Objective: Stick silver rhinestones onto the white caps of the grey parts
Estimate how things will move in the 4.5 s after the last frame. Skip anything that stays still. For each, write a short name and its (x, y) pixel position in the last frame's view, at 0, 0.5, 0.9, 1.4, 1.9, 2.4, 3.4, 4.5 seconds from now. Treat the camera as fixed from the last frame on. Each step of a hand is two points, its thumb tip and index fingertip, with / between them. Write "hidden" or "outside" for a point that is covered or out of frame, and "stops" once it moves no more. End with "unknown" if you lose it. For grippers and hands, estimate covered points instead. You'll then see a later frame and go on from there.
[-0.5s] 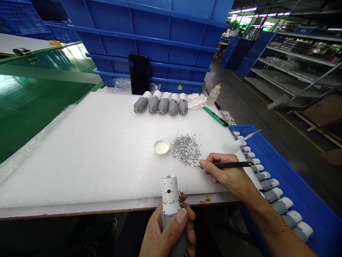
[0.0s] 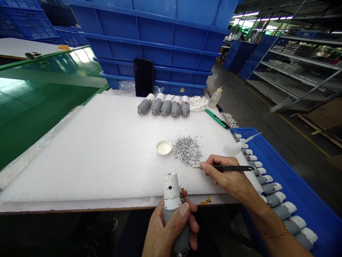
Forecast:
grey cylindrical part with white cap: (175, 213) (171, 206) (171, 206) (171, 206) (171, 207) (169, 206) (160, 207) (154, 215)
black tweezers: (226, 168) (233, 171) (230, 172) (223, 190) (226, 191) (231, 205) (223, 196) (190, 147)
left hand: (191, 200)/(191, 197) (187, 191)/(183, 190) (187, 191)/(183, 190) (187, 192)/(183, 190) (186, 190)/(183, 189) (179, 188)/(180, 185) (173, 190)/(173, 186) (151, 195)/(171, 198)
right hand: (200, 163)/(208, 176) (204, 165)/(212, 176) (201, 170)/(206, 176) (205, 173)/(202, 176) (205, 172)/(203, 179) (196, 197)/(197, 211) (188, 186)/(194, 200) (166, 149)/(180, 156)

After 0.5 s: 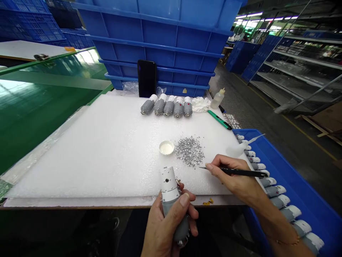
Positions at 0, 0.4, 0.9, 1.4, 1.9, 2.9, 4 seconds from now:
grey cylindrical part with white cap: (173, 205) (173, 204) (173, 205) (173, 206) (171, 205) (163, 206) (157, 213)
black tweezers: (235, 171) (233, 173) (226, 190) (229, 191) (233, 205) (226, 196) (193, 147)
left hand: (189, 190)/(185, 189) (189, 191)/(185, 190) (189, 191)/(185, 189) (188, 190)/(185, 189) (182, 188)/(182, 185) (176, 189)/(175, 185) (154, 193)/(173, 197)
right hand: (206, 165)/(214, 177) (203, 171)/(209, 177) (208, 173)/(204, 176) (208, 173)/(205, 180) (198, 196)/(199, 210) (191, 186)/(196, 200) (169, 148)/(183, 156)

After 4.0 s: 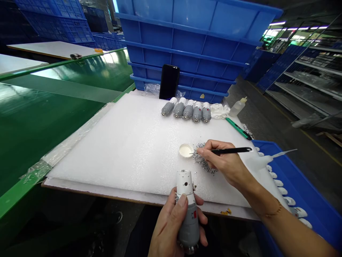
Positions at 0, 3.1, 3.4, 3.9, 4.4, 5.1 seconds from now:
grey cylindrical part with white cap: (187, 211) hidden (191, 211) (193, 211) (198, 213) (189, 211)
black tweezers: (222, 151) (259, 192) (255, 195) (261, 197) (266, 209) (247, 233)
right hand: (198, 150)/(209, 159) (230, 178)/(232, 192) (225, 178)/(229, 188) (228, 182)/(233, 192) (229, 213)/(233, 211) (219, 215)/(217, 213)

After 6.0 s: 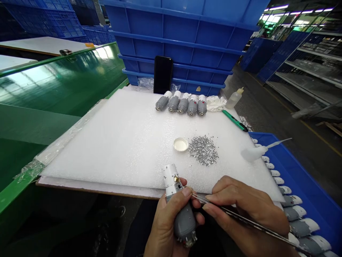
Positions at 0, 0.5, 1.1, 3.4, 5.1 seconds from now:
grey cylindrical part with white cap: (179, 204) (178, 207) (173, 208) (187, 200) hidden
black tweezers: (248, 223) (216, 145) (197, 141) (255, 209) (254, 168)
left hand: (191, 188)/(185, 182) (185, 188)/(189, 187) (170, 186)/(185, 183) (190, 195)/(185, 186) unknown
right hand: (208, 203)/(206, 210) (189, 146)/(199, 156) (183, 143)/(189, 150) (208, 184)/(216, 203) (225, 159)/(230, 168)

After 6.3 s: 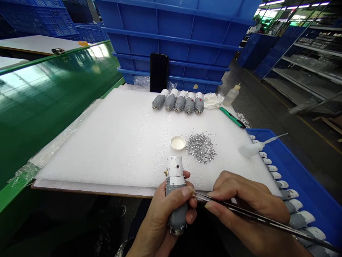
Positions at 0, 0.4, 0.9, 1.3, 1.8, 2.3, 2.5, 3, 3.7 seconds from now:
grey cylindrical part with white cap: (176, 194) (176, 194) (174, 195) (168, 201) (165, 206) (173, 207) (180, 205) (186, 208) (181, 204)
black tweezers: (256, 217) (260, 217) (255, 210) (237, 171) (196, 138) (231, 148) (240, 176) (244, 188) (247, 193)
left hand: (190, 184)/(189, 175) (190, 187)/(189, 177) (189, 186)/(188, 176) (178, 187)/(182, 180) (168, 186)/(182, 185) (169, 187)/(187, 184) (173, 188)/(188, 181) (183, 194)/(193, 184) (185, 196)/(187, 184)
right hand: (209, 201)/(213, 208) (208, 206)/(213, 211) (205, 199)/(212, 211) (196, 164)/(207, 175) (179, 141)/(186, 149) (190, 143)/(200, 156) (200, 163)/(211, 180) (202, 172)/(208, 189) (202, 176)/(211, 195)

